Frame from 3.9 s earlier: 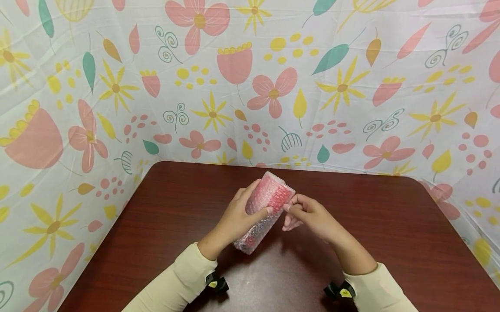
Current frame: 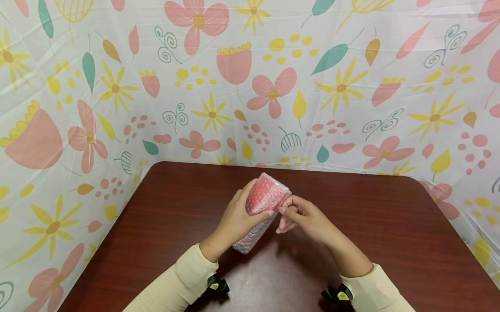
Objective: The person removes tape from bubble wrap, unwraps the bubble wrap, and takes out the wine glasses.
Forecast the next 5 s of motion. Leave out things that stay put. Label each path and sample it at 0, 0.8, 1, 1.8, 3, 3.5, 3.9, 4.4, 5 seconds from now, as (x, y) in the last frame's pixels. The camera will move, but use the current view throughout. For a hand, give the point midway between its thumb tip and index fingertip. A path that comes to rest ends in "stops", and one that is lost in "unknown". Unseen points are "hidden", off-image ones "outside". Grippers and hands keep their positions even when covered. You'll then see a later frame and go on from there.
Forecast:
bubble wrap sheet: (261, 213) (259, 210) (258, 209) (257, 204) (252, 201) (256, 209) (262, 218) (266, 229) (268, 237)
red wine glass: (264, 205) (262, 203) (262, 203) (261, 199) (257, 196) (259, 202) (264, 210) (268, 220) (269, 226)
left hand: (273, 195) (271, 194) (270, 194) (272, 195) (265, 192) (266, 190) (270, 196) (273, 206) (273, 213)

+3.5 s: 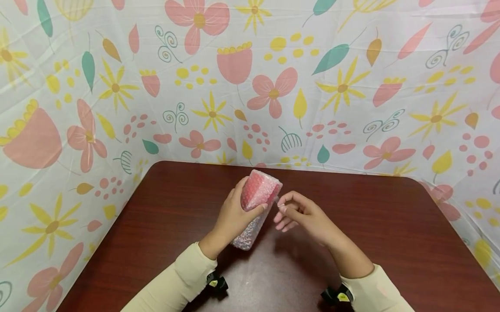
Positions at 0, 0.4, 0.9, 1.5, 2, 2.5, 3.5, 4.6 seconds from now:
bubble wrap sheet: (256, 210) (262, 218) (266, 230) (268, 237) (268, 241) (269, 243) (262, 244) (255, 244)
red wine glass: (259, 202) (264, 211) (267, 221) (269, 227) (270, 230) (270, 233) (263, 234) (257, 235)
clear tape strip: (280, 205) (282, 204) (284, 207) (279, 210) (275, 211) (270, 213) hidden hidden
left hand: (266, 191) (270, 196) (273, 207) (273, 214) (268, 216) (266, 218) (256, 218) (245, 223)
right hand: (287, 209) (289, 207) (291, 208) (286, 209) (281, 211) (277, 215) (260, 221) (241, 224)

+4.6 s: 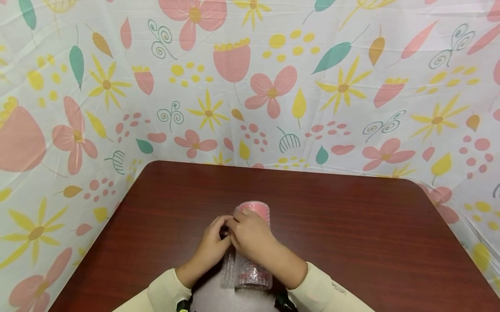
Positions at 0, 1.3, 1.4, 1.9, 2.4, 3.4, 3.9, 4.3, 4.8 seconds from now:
bubble wrap sheet: (252, 248) (258, 238) (258, 238) (258, 238) (259, 238) stops
red wine glass: (254, 238) (259, 229) (259, 229) (261, 230) (263, 230) (265, 229) (266, 229) (268, 229) (270, 229)
left hand: (242, 226) (256, 234) stops
right hand: (237, 228) (255, 220) (255, 220) (258, 219) (259, 220) (259, 221) stops

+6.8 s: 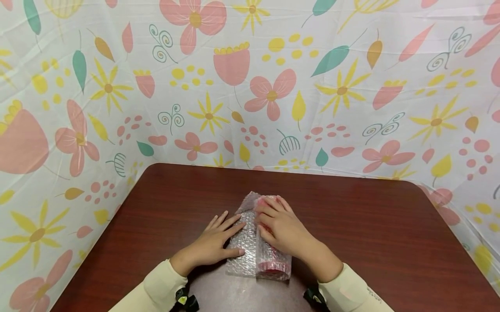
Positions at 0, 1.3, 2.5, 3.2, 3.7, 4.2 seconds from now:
bubble wrap sheet: (259, 238) (256, 239) (254, 240) (252, 241) (250, 241) (248, 242)

